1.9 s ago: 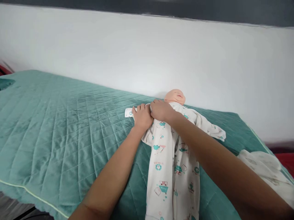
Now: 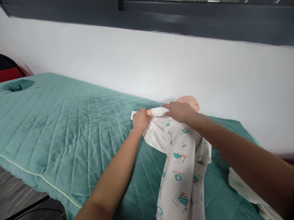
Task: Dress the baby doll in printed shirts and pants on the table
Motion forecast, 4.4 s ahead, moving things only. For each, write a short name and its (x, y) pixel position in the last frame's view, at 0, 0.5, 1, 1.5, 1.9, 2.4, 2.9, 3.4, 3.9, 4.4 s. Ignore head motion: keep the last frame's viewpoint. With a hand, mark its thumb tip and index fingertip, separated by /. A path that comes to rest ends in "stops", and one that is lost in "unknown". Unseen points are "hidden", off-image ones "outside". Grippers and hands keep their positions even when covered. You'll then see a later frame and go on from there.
baby doll: (185, 127) (179, 129) (172, 123) (174, 125) (169, 119) (166, 119) (163, 110) (160, 107) (162, 112) (168, 120)
white pants with teal print: (183, 171) (183, 171) (183, 171) (183, 171) (183, 171) (183, 171) (183, 171) (183, 171) (183, 171) (174, 154)
white shirt with teal print: (157, 132) (155, 135) (204, 147) (205, 141) (204, 143) (202, 144) (201, 141) (202, 141) (206, 142) (206, 142)
left hand: (148, 114)/(146, 113) (152, 114)/(153, 111) (147, 114)/(147, 110) (190, 117)/(189, 119) (193, 129)/(194, 123) (191, 130)/(193, 124) (187, 118)/(188, 117) (183, 116)/(185, 114) (188, 121)/(189, 118) (169, 114)/(166, 109)
right hand: (164, 113)/(164, 110) (162, 112)/(160, 107) (195, 123)/(194, 118) (205, 125)/(201, 121) (203, 125)/(200, 123) (202, 124)/(199, 122) (206, 125)/(203, 123) (209, 123)/(209, 122) (221, 126)/(222, 122) (187, 124)/(185, 114)

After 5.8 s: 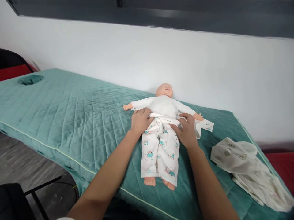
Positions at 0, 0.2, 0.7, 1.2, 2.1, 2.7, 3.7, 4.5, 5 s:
white pants with teal print: (160, 145) (161, 149) (162, 154) (165, 140) (164, 143) (166, 149) (163, 141) (160, 141) (156, 138)
left hand: (151, 115)/(150, 114) (148, 117)/(147, 116) (146, 124)/(148, 122) (153, 112)/(155, 110) (148, 129)/(152, 132) (149, 127)/(152, 129) (151, 120)/(154, 122) (151, 122)/(154, 126) (152, 122)/(154, 125)
right hand: (171, 123)/(176, 124) (174, 127)/(179, 129) (171, 131)/(175, 132) (170, 131)/(175, 123) (172, 127)/(176, 130) (169, 134)/(173, 141) (169, 130)/(171, 134) (169, 131)/(175, 139) (170, 129)/(175, 137)

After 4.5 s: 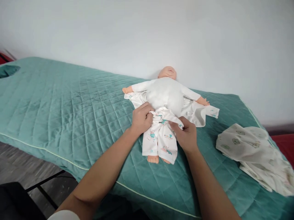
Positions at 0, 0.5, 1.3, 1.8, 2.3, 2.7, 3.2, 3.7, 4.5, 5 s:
white pants with teal print: (161, 134) (161, 133) (161, 136) (161, 138) (159, 140) (158, 145) (157, 146) (157, 188) hidden hidden
left hand: (149, 112)/(153, 116) (150, 112)/(153, 116) (146, 123)/(150, 125) (154, 138)/(151, 128) (151, 133)/(148, 132) (153, 147)/(144, 149) (155, 166)/(149, 147) (144, 198)/(138, 182) unknown
right hand: (170, 121)/(177, 129) (171, 119)/(177, 127) (173, 123)/(174, 121) (171, 130)/(173, 131) (166, 143)/(169, 144) (167, 146)/(169, 146) (161, 166)/(168, 147) (175, 195)/(173, 184) unknown

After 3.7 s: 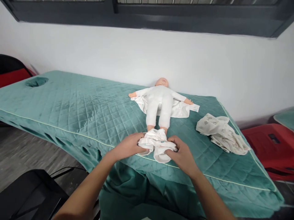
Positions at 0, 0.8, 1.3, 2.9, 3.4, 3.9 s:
baby doll: (160, 99) hidden hidden (160, 98) (127, 88) (112, 88)
white pants with teal print: (156, 144) (173, 121) (149, 123) (123, 101) stops
left hand: (149, 149)/(145, 144) (169, 102)/(157, 93) (126, 64)/(92, 65) (155, 101)/(154, 100) (121, 88)/(125, 92) (100, 89)/(102, 92)

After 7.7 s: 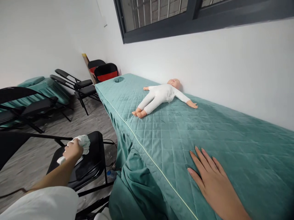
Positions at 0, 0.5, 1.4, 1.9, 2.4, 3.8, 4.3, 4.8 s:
white pants with teal print: (82, 144) (75, 154) hidden hidden hidden hidden hidden hidden
white shirt with teal print: (64, 159) (67, 168) hidden hidden hidden hidden hidden hidden
cream shirt with olive print: hidden hidden hidden outside (248, 173) (224, 155) (231, 155) (238, 158)
cream pants with olive print: hidden outside outside outside (248, 140) (282, 151) outside hidden
left hand: (84, 143)/(79, 144) (101, 146)/(100, 141) (231, 156)/(226, 143) (234, 143)/(234, 140) (235, 137)/(227, 120) (208, 117)/(213, 119) (209, 120)/(212, 121) (223, 124)/(217, 125)
right hand: (188, 172)/(189, 151) (191, 177)/(192, 158) outside outside (270, 131)/(264, 134) outside/(285, 133) unknown

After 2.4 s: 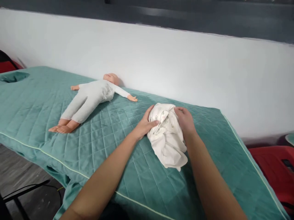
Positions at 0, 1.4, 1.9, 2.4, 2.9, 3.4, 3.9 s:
cream shirt with olive print: (167, 145) (156, 136) (161, 133) (163, 135) hidden (211, 202) (164, 152)
cream pants with olive print: (168, 117) (181, 119) (201, 137) (249, 179) hidden hidden hidden
left hand: (159, 119)/(155, 105) (142, 107)/(147, 107) (144, 109)/(147, 109) (152, 110)/(149, 112) unknown
right hand: (175, 107)/(174, 110) (185, 112)/(180, 106) unknown

